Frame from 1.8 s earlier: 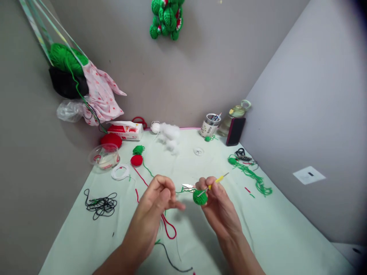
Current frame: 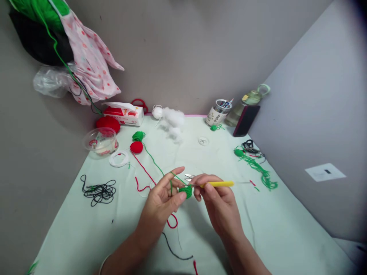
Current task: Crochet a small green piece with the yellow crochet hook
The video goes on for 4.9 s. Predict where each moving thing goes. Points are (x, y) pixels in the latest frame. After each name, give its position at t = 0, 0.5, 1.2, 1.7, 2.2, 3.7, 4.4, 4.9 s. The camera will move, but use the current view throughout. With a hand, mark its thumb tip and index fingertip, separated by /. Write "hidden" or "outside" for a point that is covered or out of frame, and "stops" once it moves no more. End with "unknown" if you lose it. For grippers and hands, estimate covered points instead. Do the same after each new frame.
yellow crochet hook: (220, 184) (231, 192) (225, 199) (222, 193) (231, 191) (223, 186) (225, 211) (210, 220)
left hand: (188, 189)/(184, 170) (188, 192)/(185, 173) (190, 189)/(185, 171) (191, 190)/(189, 175) (187, 190)/(186, 175) (187, 187)/(188, 176) (188, 189)/(189, 177) (189, 188)/(191, 178)
right hand: (207, 182)/(197, 185) (212, 189)/(199, 196) (196, 192)/(187, 189) (200, 187)/(191, 188) (211, 187)/(198, 191) (202, 183)/(193, 186) (201, 195)/(189, 190) (193, 197)/(184, 191)

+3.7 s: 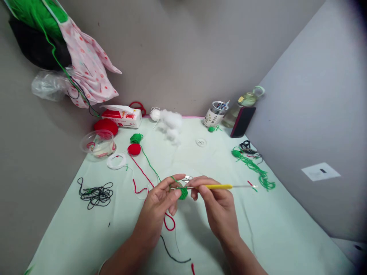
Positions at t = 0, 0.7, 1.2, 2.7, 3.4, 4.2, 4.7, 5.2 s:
yellow crochet hook: (218, 186) (220, 210) (206, 220) (219, 187) (215, 179) (206, 232) (201, 223) (219, 186)
left hand: (183, 187)/(185, 177) (184, 189)/(185, 177) (185, 188)/(187, 179) (182, 192)/(186, 176) (182, 192)/(184, 179) (187, 191)/(187, 176) (184, 188)/(183, 173) (185, 194)/(188, 180)
right hand: (197, 184)/(189, 187) (197, 195)/(185, 191) (189, 197)/(179, 191) (202, 184)/(194, 187) (206, 177)/(197, 185) (190, 201)/(181, 196) (187, 198)/(177, 191) (198, 185)/(189, 188)

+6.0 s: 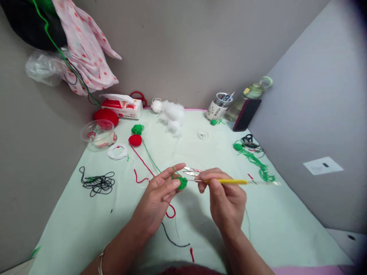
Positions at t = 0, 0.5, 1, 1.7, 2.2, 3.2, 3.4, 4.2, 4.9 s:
yellow crochet hook: (232, 182) (228, 187) (219, 172) (228, 179) (232, 183) (234, 187) (219, 182) (218, 171) (202, 215)
right hand: (208, 178)/(197, 179) (202, 179)/(193, 178) (206, 172)/(195, 177) (208, 177)/(196, 179) (205, 178)/(196, 177) (206, 180)/(195, 178) (198, 177)/(188, 180) (206, 170)/(196, 176) (192, 190)/(181, 186)

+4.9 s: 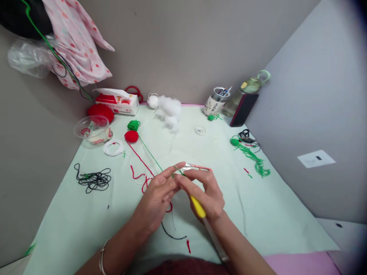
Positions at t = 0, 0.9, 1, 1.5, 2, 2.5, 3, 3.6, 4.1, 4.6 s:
yellow crochet hook: (198, 208) (213, 171) (213, 171) (221, 171) (220, 173) (220, 172) (222, 176) (218, 192) (198, 219) (260, 202)
small green crochet piece: (177, 178) (182, 179) (181, 179) (178, 176) (180, 176) (180, 177) (177, 179) (173, 175) (180, 174) (197, 164)
left hand: (183, 175)/(184, 162) (184, 175)/(187, 165) (183, 174)/(184, 164) (182, 174)/(179, 161) (180, 173)/(177, 158) (179, 174)/(178, 159) (178, 175)/(176, 159) (171, 178)/(176, 167) (181, 174)/(176, 156) (189, 166)/(210, 143)
right hand: (188, 185)/(177, 180) (197, 169)/(187, 170) (193, 170)/(184, 172) (205, 169)/(194, 170) (202, 169)/(191, 169) (203, 170)/(192, 171) (202, 174)/(191, 177) (192, 182)/(183, 185) (183, 188)/(173, 182) (217, 179)/(208, 177)

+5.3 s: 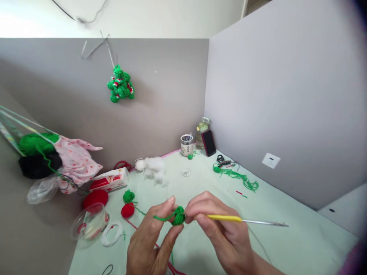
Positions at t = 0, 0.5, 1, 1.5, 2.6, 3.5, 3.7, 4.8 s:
yellow crochet hook: (228, 218) (220, 224) (207, 251) (223, 247) (208, 242) (220, 203) (224, 205) (213, 199)
small green crochet piece: (178, 215) (183, 211) (178, 212) (177, 226) (188, 207) (183, 211) stops
left hand: (175, 221)/(173, 201) (178, 204)/(171, 189) (174, 206)/(172, 193) (177, 215)/(177, 203) (186, 206)/(172, 185) (182, 205)/(176, 187) (186, 209)/(178, 191) (188, 207)/(177, 184)
right hand: (199, 216)/(186, 222) (198, 216)/(187, 213) (190, 226)/(179, 226) (195, 241)/(184, 239) (194, 220)/(181, 213) (204, 204)/(195, 206) (204, 204)/(195, 208) (199, 205)/(193, 207)

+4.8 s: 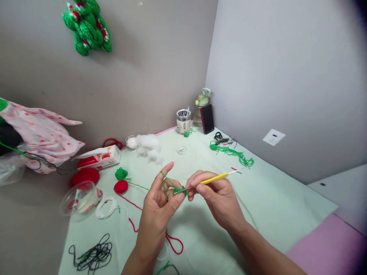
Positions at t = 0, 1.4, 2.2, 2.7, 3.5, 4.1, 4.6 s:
yellow crochet hook: (213, 180) (211, 213) (218, 172) (227, 197) (224, 180) (223, 177) (234, 188)
left hand: (184, 188)/(172, 162) (184, 185)/(180, 169) (185, 191)/(180, 174) (183, 190)/(180, 176) (188, 190)/(180, 171) (185, 191)/(179, 172) (186, 192)/(178, 176)
right hand: (197, 185)/(190, 188) (192, 190)/(182, 189) (206, 175)/(197, 182) (198, 194)/(186, 194) (205, 182)/(195, 184) (208, 180)/(196, 185) (209, 189)/(196, 192)

